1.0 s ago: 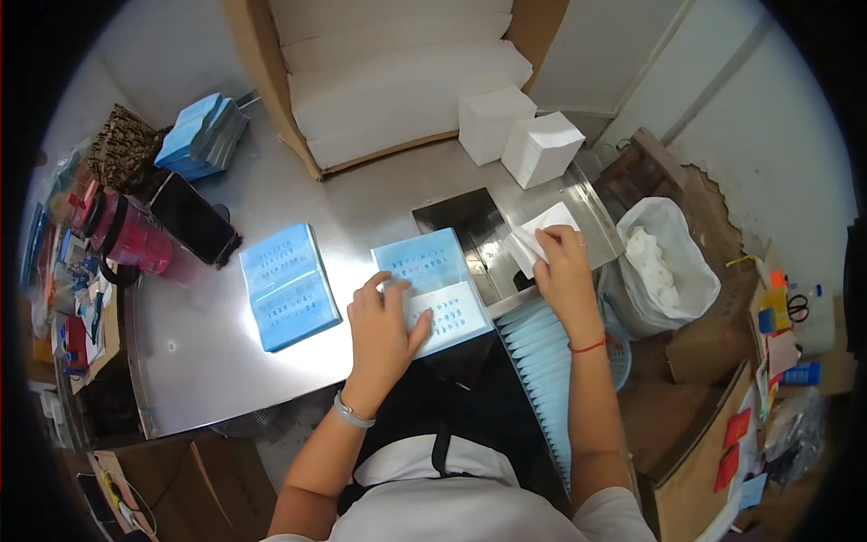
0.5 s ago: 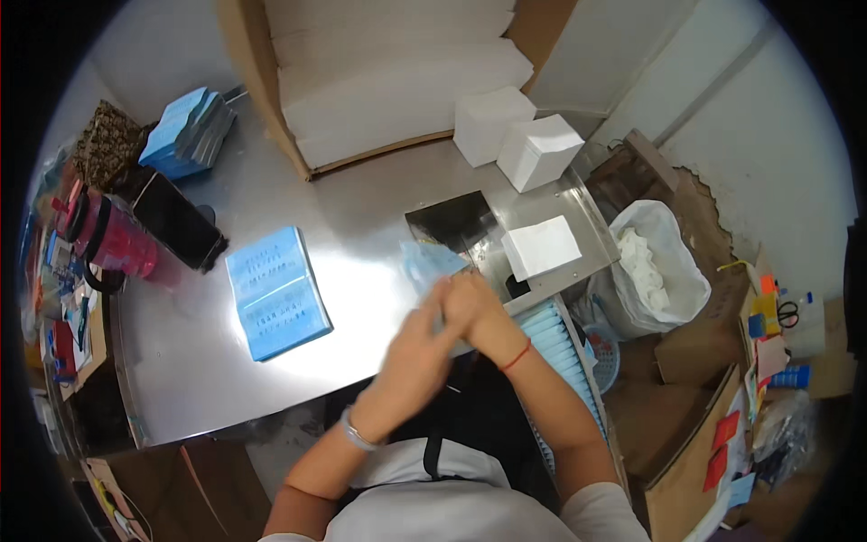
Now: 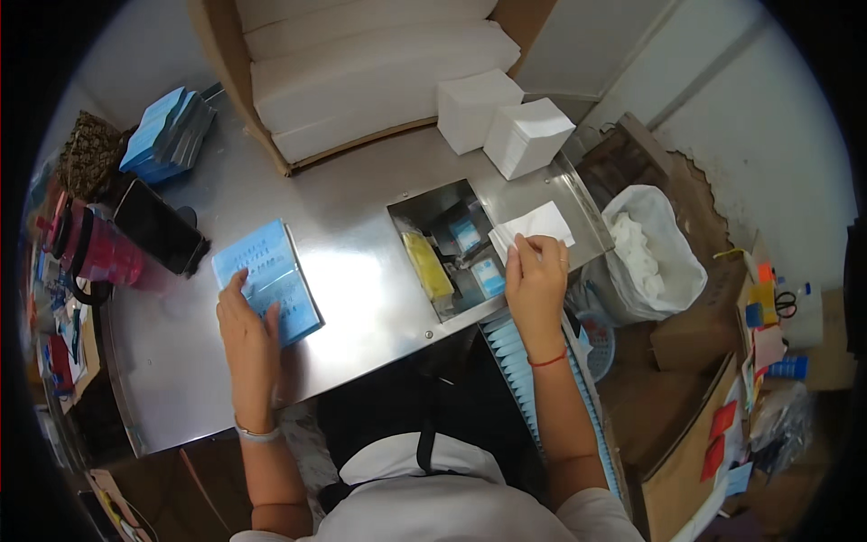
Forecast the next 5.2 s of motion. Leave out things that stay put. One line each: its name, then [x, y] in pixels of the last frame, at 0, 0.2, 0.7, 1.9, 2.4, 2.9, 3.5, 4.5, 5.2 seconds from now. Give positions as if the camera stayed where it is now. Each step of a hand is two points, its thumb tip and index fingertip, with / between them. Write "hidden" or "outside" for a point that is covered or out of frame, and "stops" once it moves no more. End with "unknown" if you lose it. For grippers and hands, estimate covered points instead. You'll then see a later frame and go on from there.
blue printed plastic tissue sleeve: [268, 282] [269, 280] [407, 291] [431, 254] [478, 254] hidden hidden hidden hidden
blue printed plastic tissue sleeve: hidden hidden [264, 289] [264, 289] [262, 287] [406, 301] [406, 298] [402, 286] [422, 291]
folded white tissue: [532, 232] [534, 239] [414, 304] hidden hidden hidden hidden hidden hidden
folded white tissue: hidden hidden [533, 243] [533, 243] [533, 243] [530, 244] [528, 247] [532, 240] [408, 336]
left hand: [285, 307]/[255, 276] [288, 315]/[274, 302] [390, 337]/[387, 304] [453, 367]/[464, 323] [274, 311]/[257, 305] [413, 334]/[398, 316] [398, 343]/[399, 309] [423, 326]/[397, 287] [399, 340]/[405, 291]
right hand: [510, 253]/[516, 238] [521, 256]/[521, 236] [419, 324]/[406, 307] [443, 267]/[444, 267] [508, 257]/[512, 242] [509, 265]/[519, 237] [522, 271]/[517, 245] [516, 257]/[520, 236] [438, 333]/[421, 309]

